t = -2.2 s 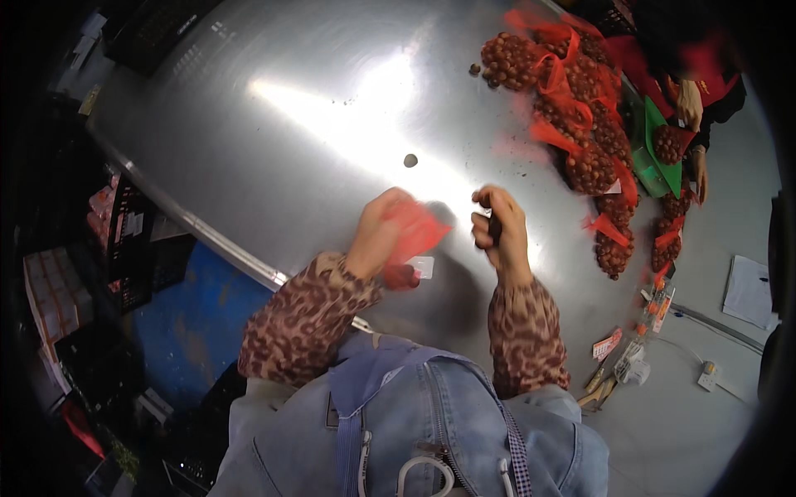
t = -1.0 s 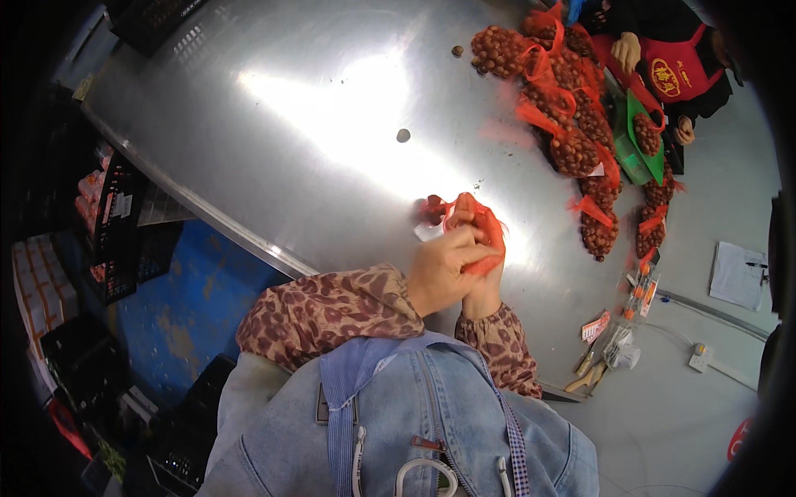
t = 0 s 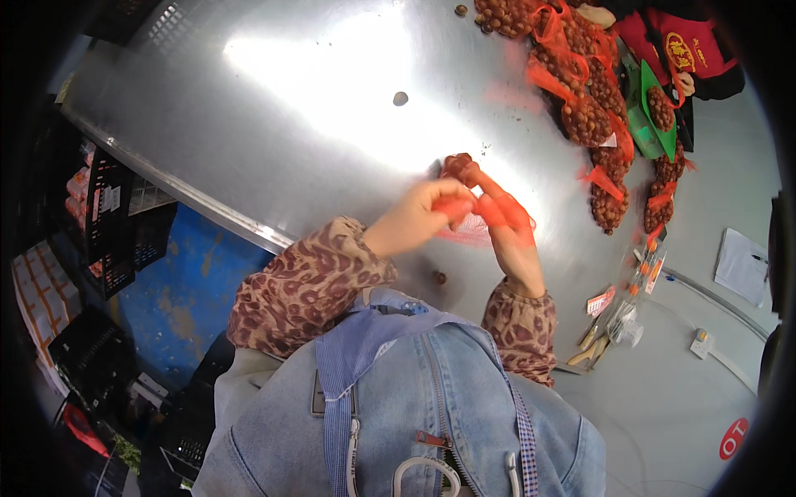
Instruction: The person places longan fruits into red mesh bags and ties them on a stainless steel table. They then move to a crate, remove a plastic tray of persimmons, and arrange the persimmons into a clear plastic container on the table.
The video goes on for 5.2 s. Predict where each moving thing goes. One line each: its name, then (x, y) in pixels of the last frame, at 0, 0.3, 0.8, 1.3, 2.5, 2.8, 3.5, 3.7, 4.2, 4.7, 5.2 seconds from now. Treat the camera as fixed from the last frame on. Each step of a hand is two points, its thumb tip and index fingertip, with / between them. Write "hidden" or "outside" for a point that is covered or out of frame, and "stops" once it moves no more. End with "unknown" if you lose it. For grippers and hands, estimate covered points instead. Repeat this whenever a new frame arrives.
red mesh bag with white tag: (475, 199) (357, 186) (307, 173) (332, 165) (535, 238) (569, 275) (567, 284) (555, 278) (557, 272) (550, 267) (547, 264)
filled red mesh bag of longans: (608, 205) (608, 205) (608, 205) (608, 205) (608, 205) (608, 205) (608, 205) (593, 191) (521, 164) (481, 169) (481, 169)
handful of longans: hidden hidden hidden hidden (534, 303) (551, 300) hidden hidden hidden hidden hidden
handful of longans: hidden hidden hidden hidden hidden hidden (635, 154) (635, 154) (635, 154) (635, 154) (610, 131)
left hand: (469, 210)/(475, 202) (352, 140)/(371, 151) (300, 140)/(317, 147) (328, 137)/(339, 146) (542, 232)/(539, 230) (572, 282)/(566, 277) (569, 267)/(568, 270) (559, 255)/(556, 259) (561, 251)/(557, 256) (554, 248)/(550, 254) (549, 245)/(548, 253)
right hand: (480, 202)/(475, 176) (453, 260)/(458, 232) (398, 108)/(403, 97) (445, 6)/(448, 2) (533, 278)/(521, 278) (563, 271)/(557, 271) (590, 285)/(583, 276) (622, 199)/(627, 190) (590, 170)/(588, 161) (619, 147)/(626, 141) (598, 121)/(607, 118)

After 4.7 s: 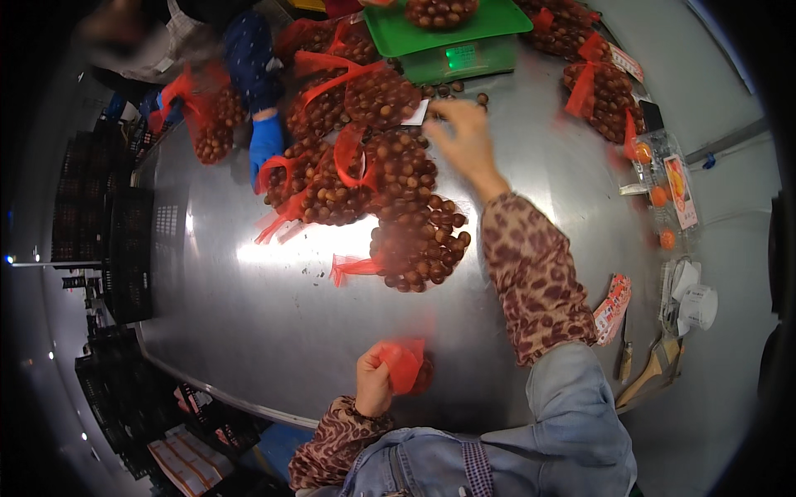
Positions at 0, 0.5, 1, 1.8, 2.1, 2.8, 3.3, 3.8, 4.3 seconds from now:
red mesh bag with white tag: (407, 367) (410, 362) (408, 372) (403, 397) (395, 394) (430, 373) (422, 398) (399, 417) (402, 403)
handful of longans: (443, 94) (421, 117) (418, 166) (423, 236) (429, 302) (450, 437) (426, 403) hidden hidden
left hand: (395, 348)/(406, 351) (401, 341)/(412, 346) (397, 353)/(406, 356) (388, 388)/(399, 386) (371, 376)/(382, 372) (446, 373)/(451, 372) (459, 434)/(465, 425) (375, 406)/(392, 404) (377, 396)/(387, 394)
right hand: (428, 129)/(434, 108) (409, 122)/(419, 101) (415, 170)/(420, 154) (419, 243)/(419, 223) (416, 270)/(411, 275) (445, 395)/(428, 406) (428, 359)/(419, 361) (429, 437)/(414, 426) (471, 195)/(488, 167)

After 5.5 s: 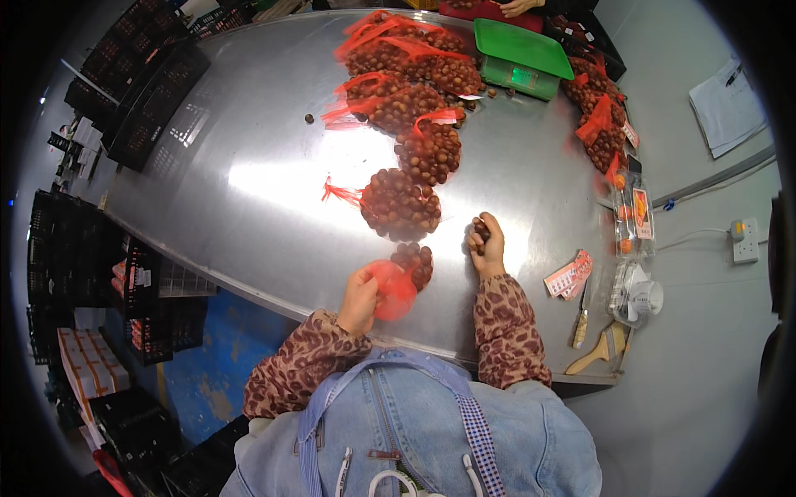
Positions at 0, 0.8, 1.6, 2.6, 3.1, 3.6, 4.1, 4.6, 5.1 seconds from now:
red mesh bag with white tag: (403, 277) (410, 272) (420, 270) (322, 257) (333, 255) (345, 252) (351, 252) (349, 251) (325, 243)
filled red mesh bag of longans: (428, 150) (428, 150) (428, 150) (428, 150) (432, 163) (416, 162) stops
handful of longans: (479, 235) (423, 330) hidden hidden hidden hidden hidden hidden hidden
handful of longans: hidden hidden hidden hidden hidden (450, 105) (425, 92) (439, 99) (474, 122)
left hand: (389, 266)/(399, 272) (410, 287)/(419, 278) (424, 302)/(425, 278) (323, 248)/(324, 244) (338, 236)/(339, 238) (355, 233)/(354, 238) (360, 236)/(360, 240) (364, 226)/(363, 233) (323, 192)/(328, 195)
right hand: (485, 215)/(479, 215) (408, 312)/(397, 325) (415, 265)/(420, 236) (354, 256)/(348, 242) (432, 125)/(447, 112) (455, 124)/(465, 104) (421, 102)/(427, 85) (449, 106)/(443, 95) (470, 117)/(472, 116)

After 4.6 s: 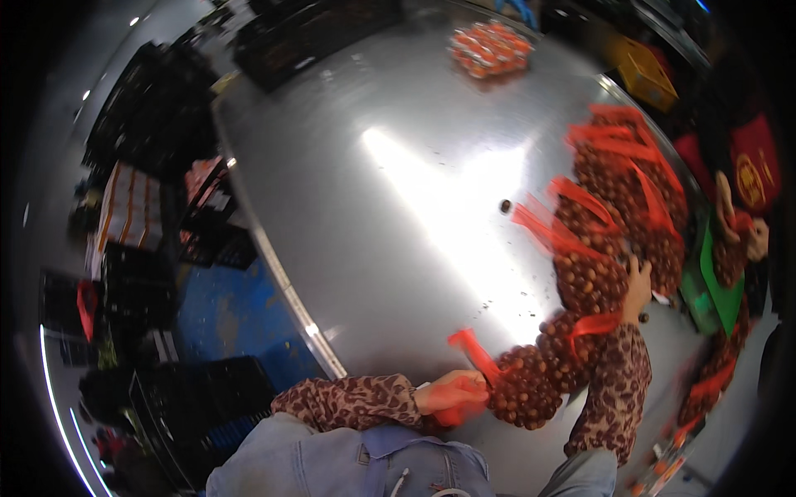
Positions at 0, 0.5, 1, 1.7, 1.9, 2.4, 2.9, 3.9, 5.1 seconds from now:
red mesh bag with white tag: (455, 405) (440, 397) (452, 388) (465, 377) (466, 377) (430, 390) (433, 399) (420, 412) (461, 411)
handful of longans: (628, 260) (640, 321) (512, 461) (446, 460) (443, 457) (470, 453) (496, 434) (457, 472) hidden
left hand: (486, 393)/(480, 395) (477, 356)/(478, 355) (520, 386)/(518, 373) (506, 396)/(503, 388) (503, 390)/(501, 383) (501, 428)/(502, 420) (491, 408)/(486, 408) (474, 457)/(483, 455) (457, 420)/(465, 432)
right hand: (630, 273)/(633, 256) (641, 313)/(642, 308) (533, 450)/(529, 418) (456, 445)/(457, 425) (450, 437)/(450, 416) (492, 418)/(484, 423) (519, 412)/(522, 376) (476, 435)/(463, 432) (530, 432)/(537, 415)

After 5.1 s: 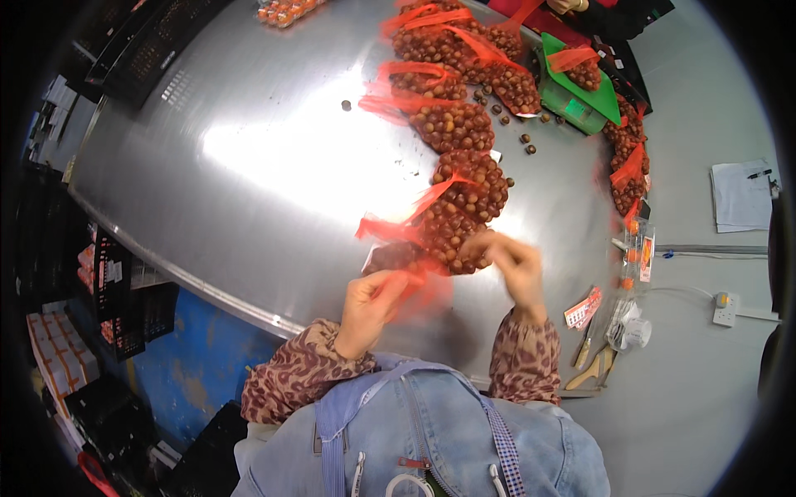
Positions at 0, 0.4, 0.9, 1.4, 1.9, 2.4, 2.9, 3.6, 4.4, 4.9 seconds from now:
red mesh bag with white tag: (403, 271) (407, 256) (411, 234) (406, 249) (398, 279) (391, 314) (352, 327) (361, 318) (367, 315) (329, 326)
handful of longans: (490, 106) (490, 106) (481, 85) (499, 131) (509, 229) (420, 367) (435, 353) (429, 364) hidden hidden
left hand: (405, 280)/(420, 289) (400, 265)/(411, 276) (403, 253)/(415, 263) (403, 263)/(415, 274) (420, 256)/(424, 269) (449, 290)/(450, 285) (433, 278)/(446, 285) (453, 295)/(451, 287) (479, 353)/(484, 346) (469, 276)/(489, 276)
right hand: (480, 260)/(474, 242) (497, 137)/(517, 123) (470, 92)/(484, 80) (487, 138)/(492, 128) (524, 214)/(514, 208) (439, 333)/(417, 335) (454, 315)/(432, 301) (444, 320)/(428, 319) (415, 283)/(404, 257) (447, 301)/(445, 229)

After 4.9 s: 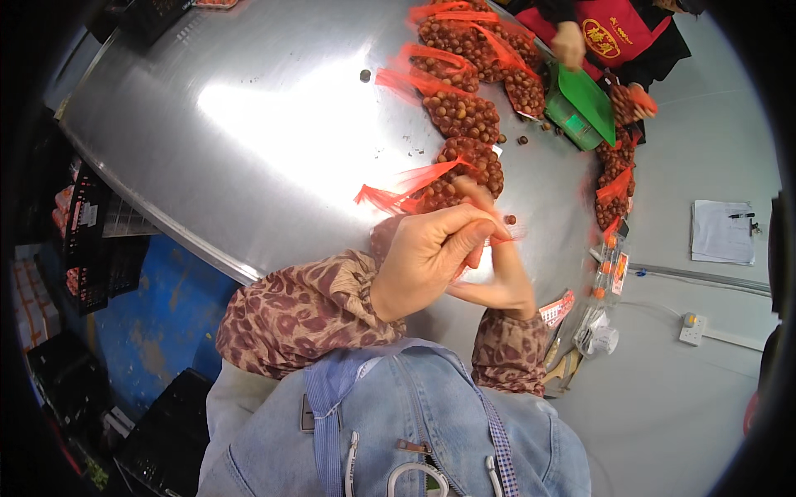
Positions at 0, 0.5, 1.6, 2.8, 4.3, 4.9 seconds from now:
red mesh bag with white tag: (393, 236) (425, 235) (521, 82) (508, 103) hidden hidden
white and blue work gloves: hidden hidden hidden hidden (269, 334) (222, 309)
left hand: (487, 237)/(503, 241) (420, 200)/(425, 179) (369, 98)/(373, 88) (328, 324)/(335, 323) (262, 320)/(261, 319) (195, 301)/(221, 290)
right hand: (452, 266)/(459, 197) (626, 72)/(614, 82) (555, 131)/(546, 137) (435, 276)/(430, 271) (281, 336)/(265, 323) (226, 318)/(221, 287)

